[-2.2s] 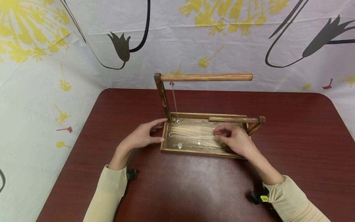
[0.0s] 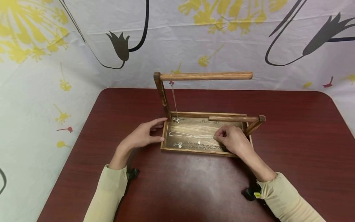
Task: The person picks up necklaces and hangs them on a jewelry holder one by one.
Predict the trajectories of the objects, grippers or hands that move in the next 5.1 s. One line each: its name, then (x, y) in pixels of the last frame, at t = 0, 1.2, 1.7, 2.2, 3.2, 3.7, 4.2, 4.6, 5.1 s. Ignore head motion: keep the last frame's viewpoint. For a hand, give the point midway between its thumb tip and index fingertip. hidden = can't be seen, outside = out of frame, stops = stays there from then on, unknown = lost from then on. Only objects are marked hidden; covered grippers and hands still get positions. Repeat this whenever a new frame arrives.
plain silver snake-chain necklace: (195, 136) (196, 136) (197, 136) (199, 137) (202, 139) (204, 141) (205, 140) (208, 139) (211, 137)
right hand: (219, 137) (219, 134) (218, 135) (218, 135) (218, 137) (217, 133) (217, 132) (219, 129) (222, 125)

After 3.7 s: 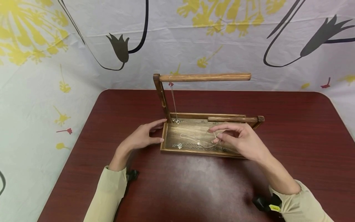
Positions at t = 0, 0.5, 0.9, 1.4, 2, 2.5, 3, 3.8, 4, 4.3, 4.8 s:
plain silver snake-chain necklace: (203, 141) (204, 141) (207, 139) (211, 137) (221, 136) (229, 131) (237, 130) (246, 126) (249, 123) (254, 124) (264, 121)
right hand: (217, 133) (216, 133) (218, 130) (221, 125) (228, 120) (238, 116) (248, 115) (261, 112) (264, 114) (270, 115) (282, 111)

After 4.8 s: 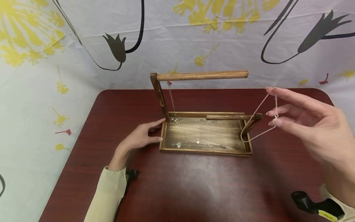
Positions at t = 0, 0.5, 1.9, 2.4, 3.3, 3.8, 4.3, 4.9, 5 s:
plain silver snake-chain necklace: (261, 118) (271, 116) (277, 103) (273, 99) (263, 92) (259, 91) (252, 86) (248, 87) (244, 87)
right hand: (279, 108) (290, 104) (296, 90) (290, 85) (279, 77) (273, 75) (265, 70) (259, 66) (258, 67)

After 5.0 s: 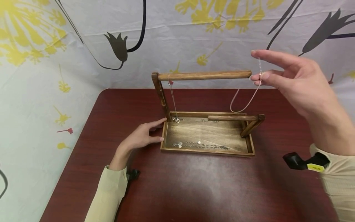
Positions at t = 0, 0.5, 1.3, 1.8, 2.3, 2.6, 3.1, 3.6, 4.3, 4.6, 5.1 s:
plain silver snake-chain necklace: (247, 87) (245, 88) (235, 87) (227, 89) (221, 90) (217, 94) (209, 96) (202, 96) (195, 97) (191, 98) (189, 98)
right hand: (262, 67) (254, 65) (241, 65) (233, 67) (226, 70) (219, 74) (210, 75) (202, 78) (194, 83) (191, 85) (188, 88)

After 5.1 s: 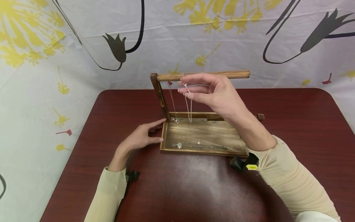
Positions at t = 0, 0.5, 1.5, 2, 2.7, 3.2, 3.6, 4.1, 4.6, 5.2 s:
right hand: (187, 88) (186, 89) (187, 91) (187, 95) (190, 98) (193, 98) (196, 96) (206, 96) (214, 99) (220, 106)

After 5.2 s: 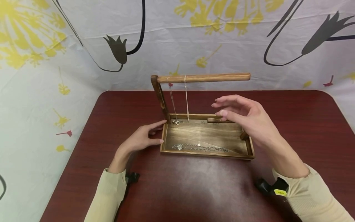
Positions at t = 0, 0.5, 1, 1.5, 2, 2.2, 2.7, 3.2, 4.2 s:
right hand: (221, 108) (222, 117) (221, 126) (217, 136) (216, 135) (215, 134) (215, 129) (215, 126) (213, 124)

